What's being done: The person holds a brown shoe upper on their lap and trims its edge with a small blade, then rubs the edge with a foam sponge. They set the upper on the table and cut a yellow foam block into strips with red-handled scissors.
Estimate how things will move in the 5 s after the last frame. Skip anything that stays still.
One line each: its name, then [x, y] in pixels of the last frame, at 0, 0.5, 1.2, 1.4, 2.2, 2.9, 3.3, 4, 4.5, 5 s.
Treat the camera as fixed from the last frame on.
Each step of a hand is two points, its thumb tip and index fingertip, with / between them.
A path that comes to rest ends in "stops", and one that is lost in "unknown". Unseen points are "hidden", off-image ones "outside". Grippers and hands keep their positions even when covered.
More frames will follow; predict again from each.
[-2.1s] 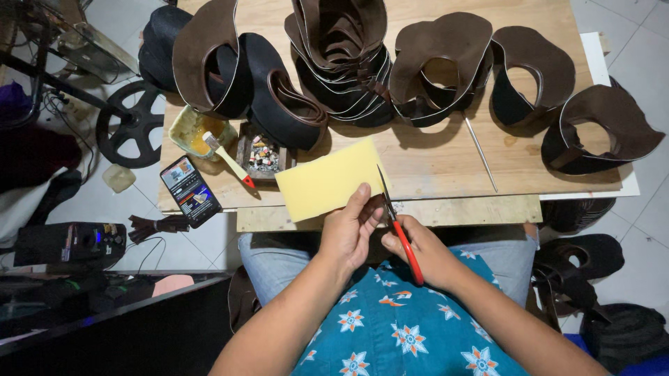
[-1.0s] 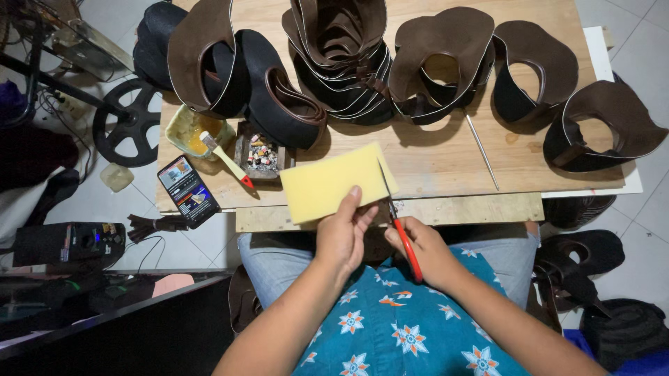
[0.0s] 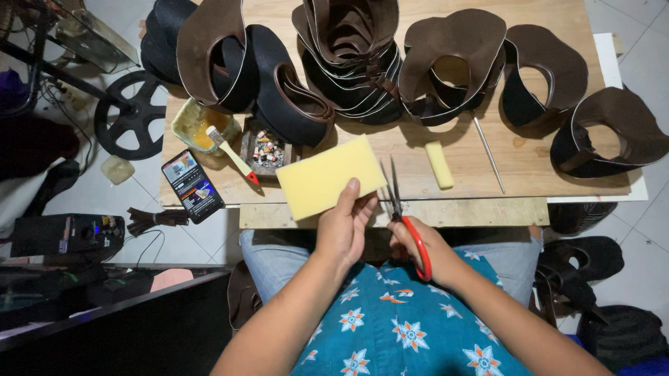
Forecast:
yellow foam block: [330, 176] [336, 180] [337, 177] [345, 187] [333, 169] [341, 174] [346, 176] [349, 182] [341, 171] [345, 173]
yellow foam strip: hidden hidden hidden [400, 174] [433, 170] stops
yellow foam strip: hidden hidden hidden hidden hidden hidden [392, 166] [418, 166] [411, 185] [411, 185]
left hand: [352, 184]/[358, 181] [359, 187]/[364, 183] [351, 182]/[356, 178] [364, 195]/[368, 191] [355, 177]/[357, 174] [364, 183]/[367, 179] [353, 187]/[353, 180] [357, 192]/[358, 187] [356, 183]/[359, 176] [360, 182]/[362, 177]

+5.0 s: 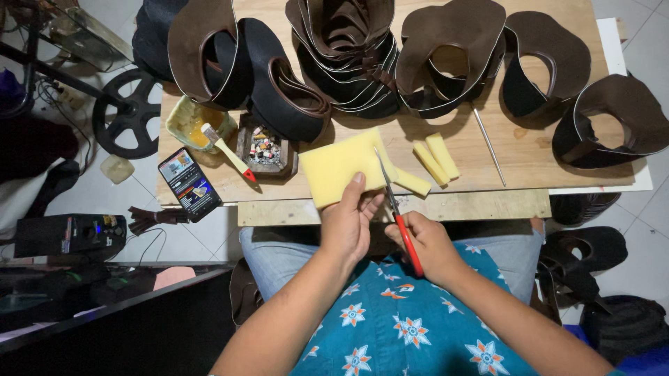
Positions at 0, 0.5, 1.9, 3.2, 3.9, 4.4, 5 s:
yellow foam block: [342, 169] [354, 185] [344, 169] [346, 167] [352, 172] [359, 180] [348, 165]
yellow foam strip: hidden hidden [381, 161] [420, 144] stops
yellow foam strip: hidden hidden hidden hidden [387, 167] [402, 165] [415, 161]
left hand: [358, 178]/[360, 172] [368, 196]/[373, 195] [355, 181]/[361, 178] [358, 183]/[361, 179] [354, 185]/[354, 178] [365, 192]/[366, 187] [357, 179]/[354, 173]
right hand: [389, 230]/[395, 235] [387, 220]/[391, 225] [386, 233]/[393, 235] [383, 232]/[390, 226] [385, 231]/[394, 230] [391, 224]/[395, 233] [383, 233]/[390, 221]

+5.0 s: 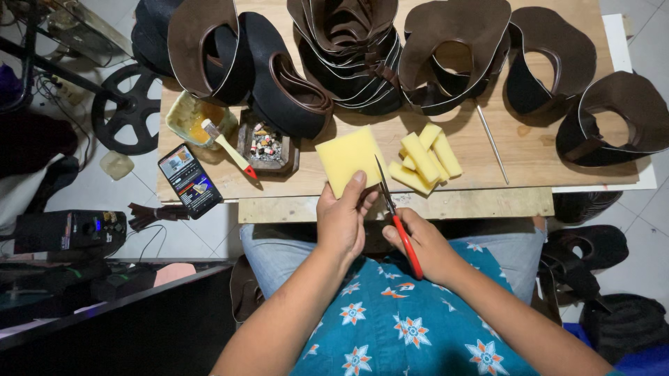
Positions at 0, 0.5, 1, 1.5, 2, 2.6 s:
yellow foam block: [350, 162] [355, 162] [368, 186] [350, 169] stops
yellow foam strip: hidden [386, 158] [398, 178] [389, 166] stops
left hand: [359, 176]/[357, 170] [351, 174]/[356, 167] [365, 191]/[366, 180] [348, 174]/[348, 164] [351, 174]/[349, 161] [345, 170]/[348, 159]
right hand: [385, 231]/[391, 218] [391, 229]/[399, 234] [389, 225]/[394, 221] [391, 223]/[392, 223] [383, 235]/[392, 219] [386, 237]/[395, 234]

